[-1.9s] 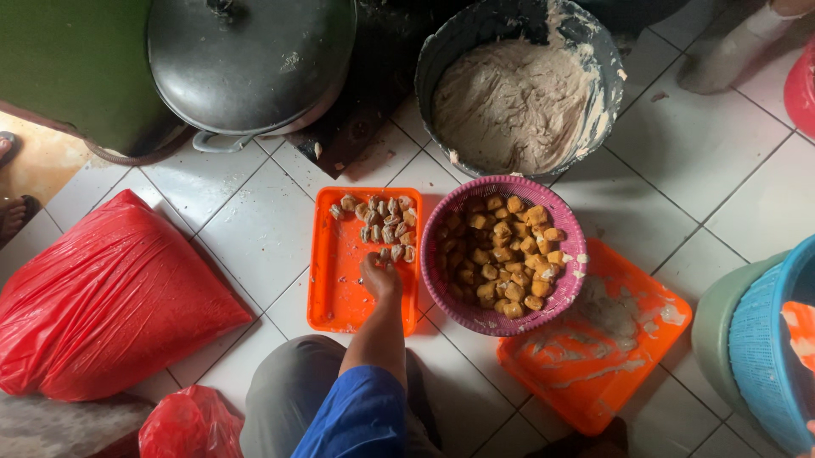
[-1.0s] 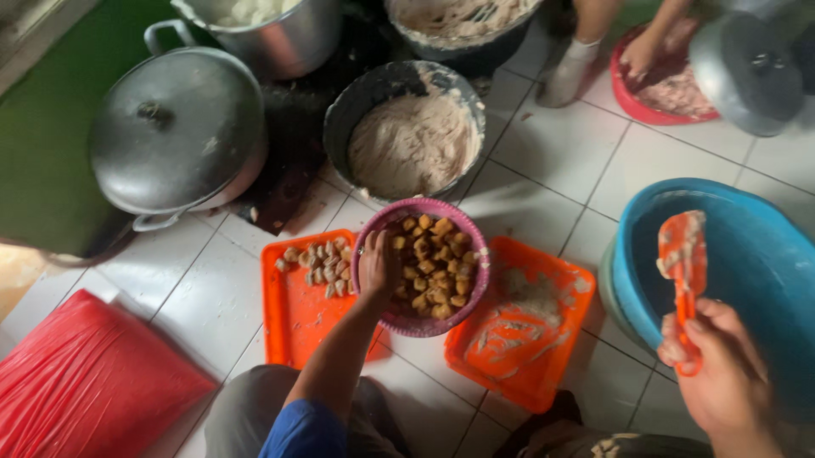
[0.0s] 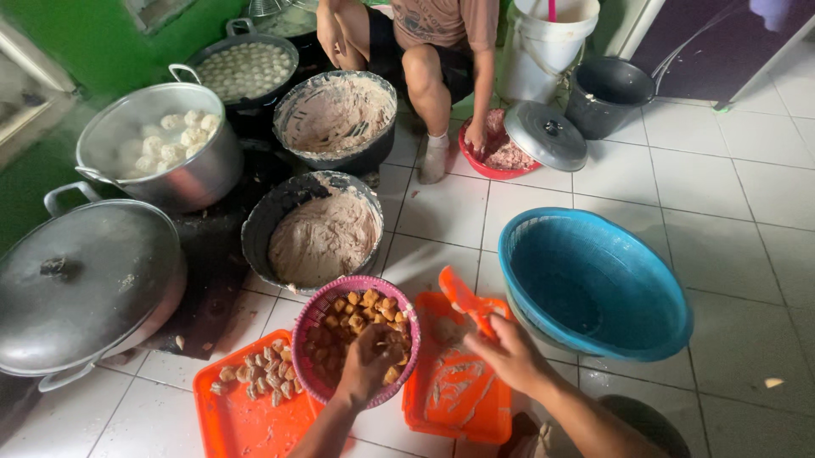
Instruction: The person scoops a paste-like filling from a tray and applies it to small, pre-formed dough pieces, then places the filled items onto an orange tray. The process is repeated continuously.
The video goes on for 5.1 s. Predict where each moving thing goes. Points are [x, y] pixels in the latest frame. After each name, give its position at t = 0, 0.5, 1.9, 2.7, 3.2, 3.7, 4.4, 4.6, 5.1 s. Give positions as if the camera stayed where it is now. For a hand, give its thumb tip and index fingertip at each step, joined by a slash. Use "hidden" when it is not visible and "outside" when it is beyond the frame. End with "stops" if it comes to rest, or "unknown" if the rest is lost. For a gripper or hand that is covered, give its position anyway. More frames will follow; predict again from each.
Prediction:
orange plastic spatula: [465, 299] [430, 321] [445, 330] [448, 340] [450, 369] [457, 351] [444, 366] [451, 352] [443, 346]
small golden dough piece: [393, 341] [416, 362] [375, 354] stops
left hand: [402, 349]/[399, 331] [413, 377]/[407, 356] [367, 357]/[369, 357] stops
right hand: [466, 337]/[478, 339] [435, 364]/[427, 349] [453, 334]/[443, 322] [462, 348]/[459, 342] [459, 368]/[462, 369] [468, 354]/[471, 352] [452, 364]/[456, 367] [452, 356]/[459, 353] [458, 342]/[457, 343]

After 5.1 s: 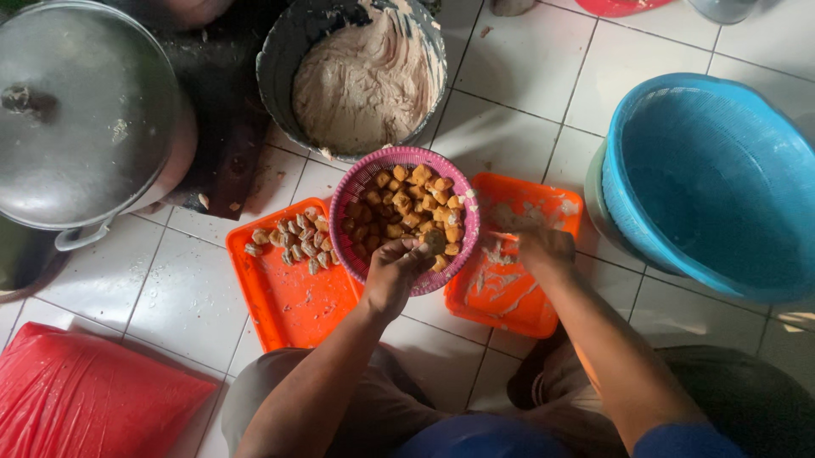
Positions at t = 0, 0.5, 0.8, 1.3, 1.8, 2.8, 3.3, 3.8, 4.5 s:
orange plastic spatula: [504, 238] [496, 256] [493, 258] [500, 248] [506, 260] [502, 277] [558, 237] [562, 232] [567, 233]
small golden dough piece: [433, 240] [432, 242] [432, 241] [433, 242] [413, 235] [408, 240] [484, 227] [518, 225] [517, 221]
left hand: [421, 247]/[425, 246] [422, 249]/[422, 250] [421, 250]/[421, 250] [424, 247]/[425, 249] [395, 239]/[400, 235] [391, 251]/[396, 248] [467, 236]/[473, 234] [504, 235]/[506, 234] [502, 230]/[505, 235]
right hand: [525, 236]/[522, 236] [510, 245]/[510, 249] [511, 254]/[508, 255] [516, 250]/[512, 247] [525, 262]/[529, 261] [504, 285]/[509, 290] [592, 275]/[587, 261] [598, 270]/[600, 249] [615, 266]/[601, 241]

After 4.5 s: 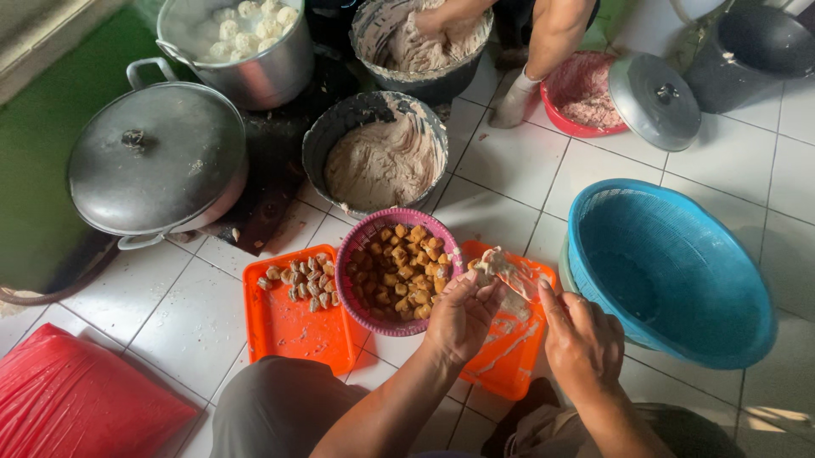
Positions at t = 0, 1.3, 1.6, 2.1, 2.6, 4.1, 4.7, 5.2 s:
orange plastic spatula: [520, 277] [509, 290] [520, 290] [514, 297] [529, 291] [520, 318] [538, 299] [511, 286]
small golden dough piece: [484, 267] [479, 267] [479, 270] [478, 264] [480, 315] [483, 287] [478, 275] [488, 285]
left hand: [472, 273]/[475, 277] [472, 283]/[464, 262] [477, 281]/[463, 250] [481, 282]/[457, 248] [468, 330]/[472, 252] [472, 292]/[478, 278] [472, 287]/[462, 258] [493, 299]/[470, 260]
right hand: [557, 308]/[543, 283] [542, 324]/[540, 300] [544, 325]/[542, 299] [548, 327]/[546, 301] [568, 319]/[568, 316] [568, 334]/[557, 310] [554, 343]/[551, 312] [524, 335]/[527, 303]

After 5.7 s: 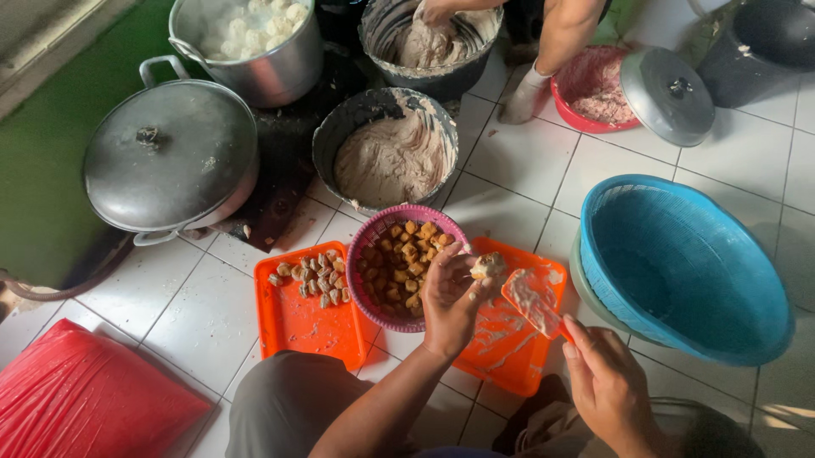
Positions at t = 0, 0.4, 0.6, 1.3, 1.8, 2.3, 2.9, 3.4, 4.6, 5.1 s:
orange plastic spatula: [535, 305] [530, 286] [538, 293] [606, 264] [591, 275] [580, 284] [595, 247] [603, 255] [504, 262] [499, 261]
small golden dough piece: [488, 270] [483, 273] [482, 270] [280, 250] [296, 304] [307, 303] [317, 303] stops
small golden dough piece: hidden hidden hidden hidden hidden hidden hidden hidden [489, 289] [489, 306]
left hand: [485, 282]/[462, 244] [479, 290]/[463, 252] [485, 286]/[468, 251] [287, 245]/[267, 238] [295, 299]/[287, 296] [310, 303]/[299, 292] [372, 248]/[368, 232] [437, 231]/[442, 220] [486, 299]/[484, 300] [478, 319]/[478, 317]
right hand: [566, 350]/[567, 318] [574, 323]/[567, 293] [559, 332]/[551, 309] [597, 302]/[589, 295] [580, 290]/[576, 304] [577, 298]/[569, 301] [622, 287]/[609, 274] [630, 297]/[615, 295] [501, 298]/[504, 287] [502, 302]/[493, 298]

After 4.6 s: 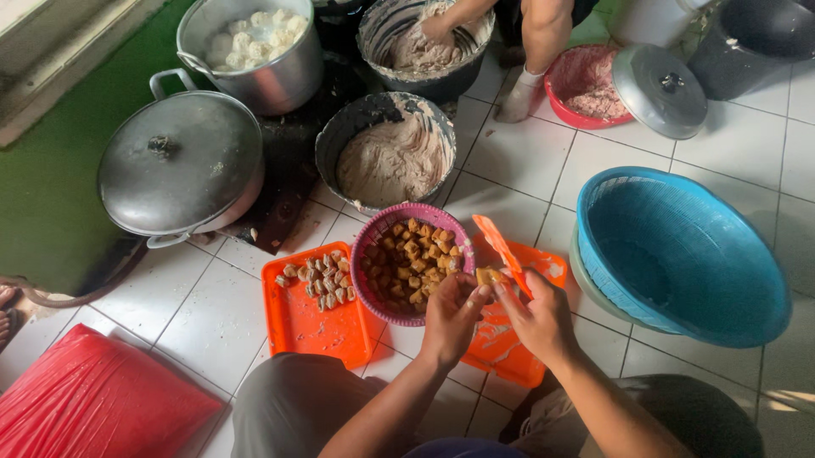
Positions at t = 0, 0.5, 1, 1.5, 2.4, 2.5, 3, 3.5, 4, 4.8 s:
orange plastic spatula: [500, 251] [497, 251] [520, 293] [515, 280] [490, 304] [494, 307] [544, 271] [526, 277] [515, 274] [538, 276]
small golden dough piece: [488, 277] [489, 295] [439, 296] [408, 311] [408, 316] [410, 311] [464, 270] [481, 271] [485, 268] [479, 263]
left hand: [485, 286]/[483, 288] [478, 308]/[478, 306] [429, 308]/[430, 307] [399, 322]/[404, 319] [399, 324]/[407, 324] [400, 322]/[404, 321] [459, 278]/[459, 280] [476, 280]/[476, 284] [477, 278]/[478, 278] [462, 276]/[463, 277]
right hand: [499, 285]/[501, 275] [501, 290]/[492, 287] [535, 298]/[531, 290] [525, 292]/[523, 293] [486, 300]/[482, 294] [496, 307]/[491, 302] [576, 293]/[569, 283] [555, 306]/[555, 291] [555, 316]/[540, 284] [571, 311]/[566, 290]

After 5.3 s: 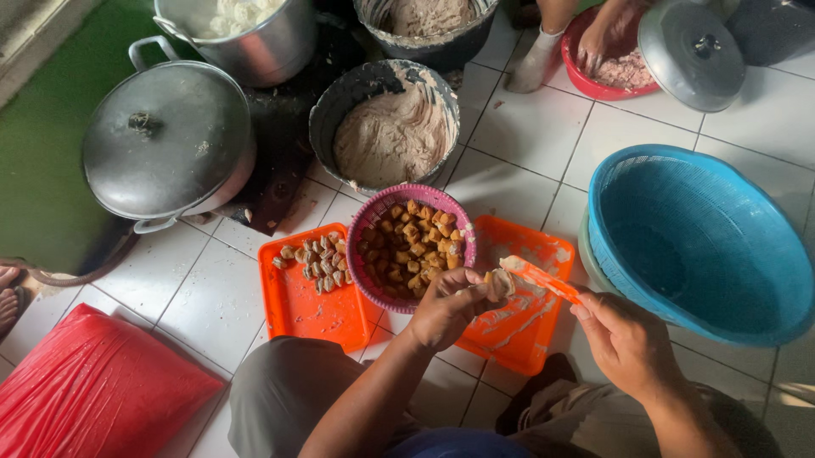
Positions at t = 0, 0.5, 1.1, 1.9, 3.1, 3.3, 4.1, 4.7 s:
orange plastic spatula: [541, 279] [525, 284] [556, 278] [546, 277] [534, 276] [534, 275] [542, 279] hidden
small golden dough piece: [498, 282] [490, 278] [480, 271] [484, 267] [466, 254] [471, 255] [432, 246] [265, 265]
left hand: [481, 285]/[485, 286] [480, 278]/[484, 281] [461, 274]/[461, 278] [482, 282]/[467, 256] [461, 265]/[449, 245] [465, 266]/[452, 248] [435, 255]/[421, 236] [259, 254]/[249, 262]
right hand: [580, 309]/[576, 291] [573, 313]/[563, 290] [603, 305]/[592, 283] [576, 309]/[571, 289] [563, 316]/[562, 294] [555, 320]/[551, 298] [563, 327]/[567, 304] [618, 263]/[624, 255]

